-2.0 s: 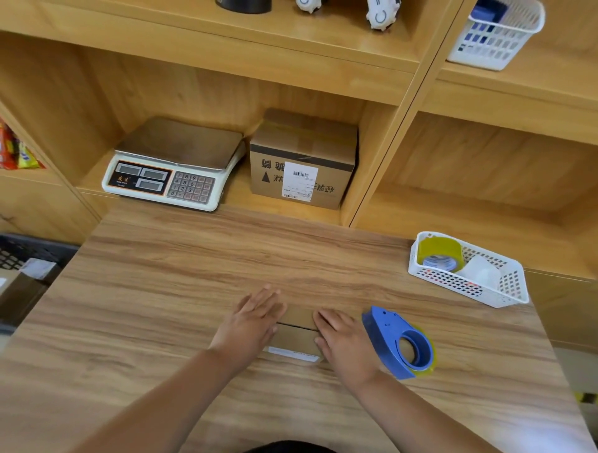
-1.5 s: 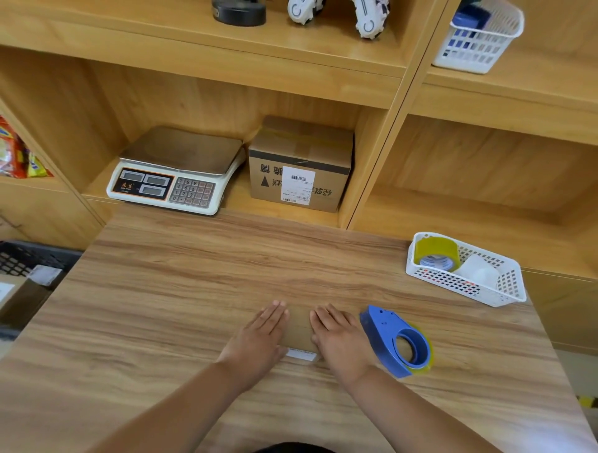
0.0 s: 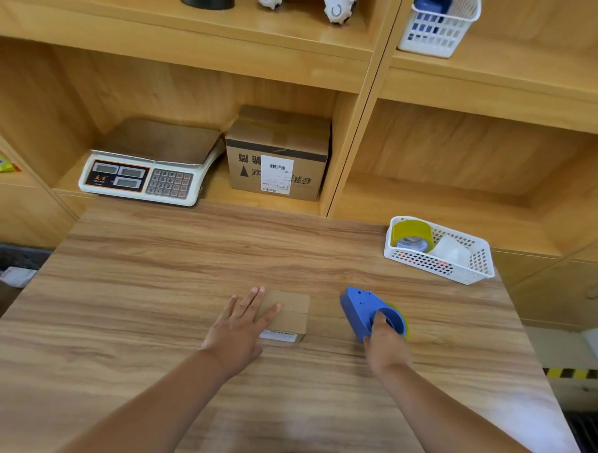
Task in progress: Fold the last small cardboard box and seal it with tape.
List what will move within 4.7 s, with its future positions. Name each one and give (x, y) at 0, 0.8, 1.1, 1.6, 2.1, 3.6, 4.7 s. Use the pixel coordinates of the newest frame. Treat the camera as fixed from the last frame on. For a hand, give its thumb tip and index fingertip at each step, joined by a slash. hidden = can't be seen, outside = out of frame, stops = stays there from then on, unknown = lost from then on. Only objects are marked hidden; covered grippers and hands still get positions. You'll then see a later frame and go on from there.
small cardboard box: (283, 317) (286, 320) (285, 322) (278, 318) (278, 315) (293, 329) (275, 324)
blue tape dispenser: (373, 315) (353, 298) (347, 306) (345, 315) (330, 310) (314, 297) (302, 296)
left hand: (263, 336)/(274, 294) (283, 307)/(277, 273) (294, 277)/(297, 264) (259, 309)/(262, 274) (256, 307)/(262, 292) (271, 283)/(291, 268) (272, 264)/(274, 275)
right hand: (371, 332)/(377, 316) (375, 287)/(375, 296) (365, 278)/(368, 294) (362, 289)/(363, 301) (348, 286)/(350, 296) (327, 277)/(326, 282) (324, 279)/(329, 286)

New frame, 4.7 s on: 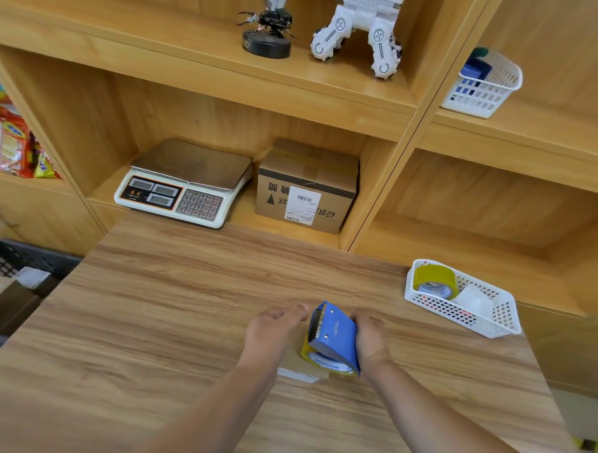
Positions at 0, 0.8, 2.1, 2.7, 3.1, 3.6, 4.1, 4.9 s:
blue tape dispenser: (332, 338) (330, 338) (312, 336) (311, 337) (299, 337) (297, 340) stops
left hand: (308, 303)/(307, 314) (297, 301)/(307, 317) (269, 319)/(268, 322) (248, 322)/(244, 325) (240, 333)/(236, 337) (242, 339)/(236, 345) (245, 342)/(242, 348) (255, 339)/(248, 332)
right hand: (353, 321)/(359, 330) (352, 320)/(359, 330) (323, 299)/(332, 333) (321, 304)/(334, 327) (303, 302)/(320, 323) stops

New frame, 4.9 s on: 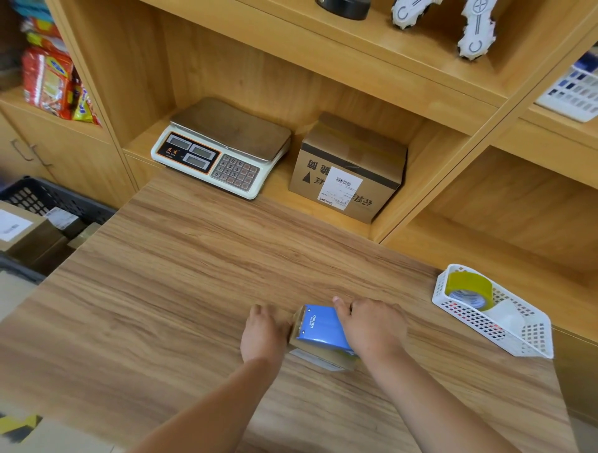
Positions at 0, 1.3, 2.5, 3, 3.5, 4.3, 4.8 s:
small cardboard box: (316, 350) (325, 349) (334, 343) (338, 343) (343, 344) (334, 351) (323, 349)
blue tape dispenser: (327, 329) (340, 324) (403, 360) (393, 359) (399, 362) (365, 331) (357, 329)
left hand: (283, 320)/(276, 312) (306, 354)/(310, 299) (310, 357)/(317, 303) (316, 354)/(323, 301) (355, 367)/(360, 323) (328, 364)/(332, 301) (315, 355)/(324, 300)
right hand: (338, 295)/(352, 320) (349, 353)/(347, 302) (413, 385)/(407, 350) (405, 384)/(398, 349) (411, 386)/(403, 349) (378, 355)/(377, 321) (375, 356)/(371, 321)

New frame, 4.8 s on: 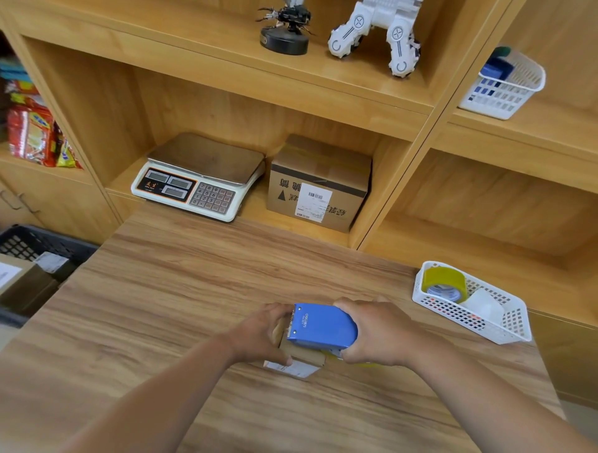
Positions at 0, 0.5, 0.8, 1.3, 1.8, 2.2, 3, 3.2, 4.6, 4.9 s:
blue tape dispenser: (323, 328) (374, 340) (382, 348) (362, 354) (354, 354) (353, 354) (312, 345) (307, 344) (391, 368) (384, 371)
left hand: (290, 360)/(297, 307) (287, 360)/(299, 309) (289, 362)/(301, 309) (289, 363)/(300, 309) (300, 360)/(314, 306) (315, 363)/(325, 313) (274, 371)/(275, 314) (276, 370)/(280, 307) (277, 369)/(285, 316) (277, 367)/(286, 315)
right hand: (341, 351)/(336, 319) (380, 368)/(379, 334) (387, 372)/(389, 343) (370, 375)/(369, 347) (364, 375)/(362, 346) (365, 378)/(362, 344) (331, 365)/(327, 336) (325, 361)/(321, 333) (399, 390)/(396, 355) (394, 391)/(391, 359)

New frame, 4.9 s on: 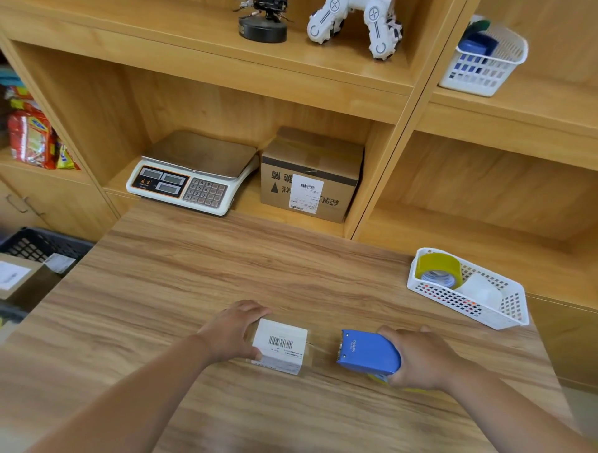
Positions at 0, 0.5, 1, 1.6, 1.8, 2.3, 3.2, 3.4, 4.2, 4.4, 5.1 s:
small cardboard box: (280, 346) (280, 346) (281, 344) (295, 335) (282, 333) (258, 332) (252, 332) (254, 332) (262, 330) (259, 328) (254, 330)
blue tape dispenser: (369, 354) (354, 356) (350, 356) (359, 339) (341, 331) (309, 326) (314, 325) (332, 329) (351, 335) (352, 336) (343, 334)
left hand: (263, 353)/(273, 302) (265, 352)/(273, 301) (309, 380)/(319, 311) (298, 352)/(306, 294) (277, 352)/(284, 290) (250, 350)/(255, 288) (247, 347)/(259, 292) (248, 348)/(261, 292) (296, 353)/(295, 281) (305, 335)/(303, 288) (295, 309)/(299, 316)
right hand: (378, 374)/(377, 343) (364, 373)/(361, 343) (367, 373)/(360, 341) (364, 358)/(363, 321) (348, 353)/(344, 312) (314, 349)/(311, 313) (317, 347)/(316, 316) (333, 353)/(330, 322) (359, 355)/(353, 322) (361, 356)/(356, 324) (338, 354)/(343, 308)

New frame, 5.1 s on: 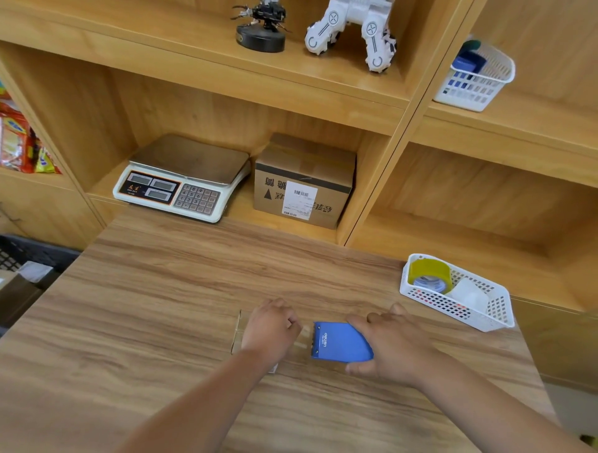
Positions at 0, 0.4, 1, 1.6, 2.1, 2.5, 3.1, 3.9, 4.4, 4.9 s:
small cardboard box: (255, 342) (255, 339) (258, 341) (258, 342) (259, 342) (258, 342) (266, 343) stops
blue tape dispenser: (343, 342) (329, 346) (322, 348) (380, 333) (386, 354) (380, 353) stops
left hand: (296, 319)/(300, 326) (295, 322)/(297, 330) (297, 325)/(296, 334) (295, 325)/(301, 334) (285, 325)/(301, 329) (287, 324)/(302, 326) (292, 332)/(288, 293) (287, 361)/(282, 304) (283, 362)/(283, 305) (276, 374)/(275, 318)
right hand: (342, 364)/(344, 317) (329, 365)/(338, 327) (316, 360)/(338, 341) (386, 374)/(396, 347) (343, 340)/(348, 335) (305, 330)/(310, 346) (305, 333)/(309, 348) (288, 337)/(288, 345) (300, 348)/(294, 332) (290, 337)/(283, 323)

